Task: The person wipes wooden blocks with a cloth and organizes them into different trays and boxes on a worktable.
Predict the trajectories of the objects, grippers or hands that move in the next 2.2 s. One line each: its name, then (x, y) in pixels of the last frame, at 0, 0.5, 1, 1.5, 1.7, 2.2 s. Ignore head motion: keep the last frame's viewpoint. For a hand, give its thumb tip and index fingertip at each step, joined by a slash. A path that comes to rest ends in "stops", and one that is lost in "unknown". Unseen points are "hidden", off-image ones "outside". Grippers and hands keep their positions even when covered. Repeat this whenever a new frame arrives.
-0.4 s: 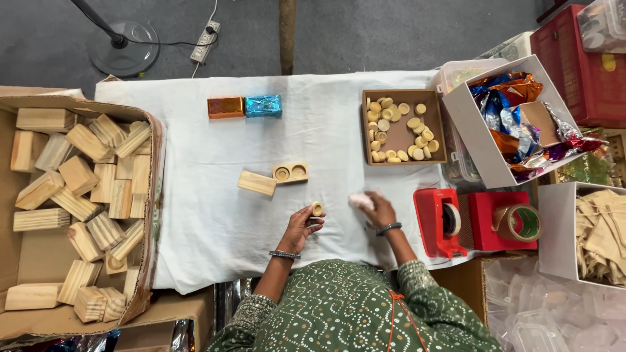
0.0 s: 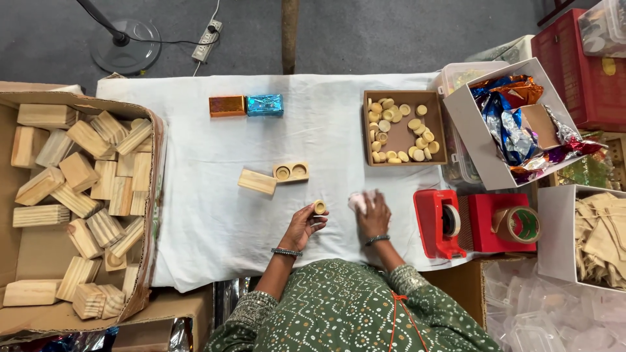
small pale pink cloth: (358, 201) (333, 195) (331, 201) (342, 190) (333, 201) (325, 207)
left hand: (311, 204)/(321, 205) (315, 197)/(327, 197) (316, 200)/(325, 201) (300, 200)/(310, 201) (299, 202)/(309, 204) (305, 199)/(315, 193)
right hand: (358, 206)/(367, 192) (336, 197)/(335, 186) (332, 202)/(329, 191) (341, 199)/(344, 184) (331, 206)/(335, 192) (326, 218)/(325, 204)

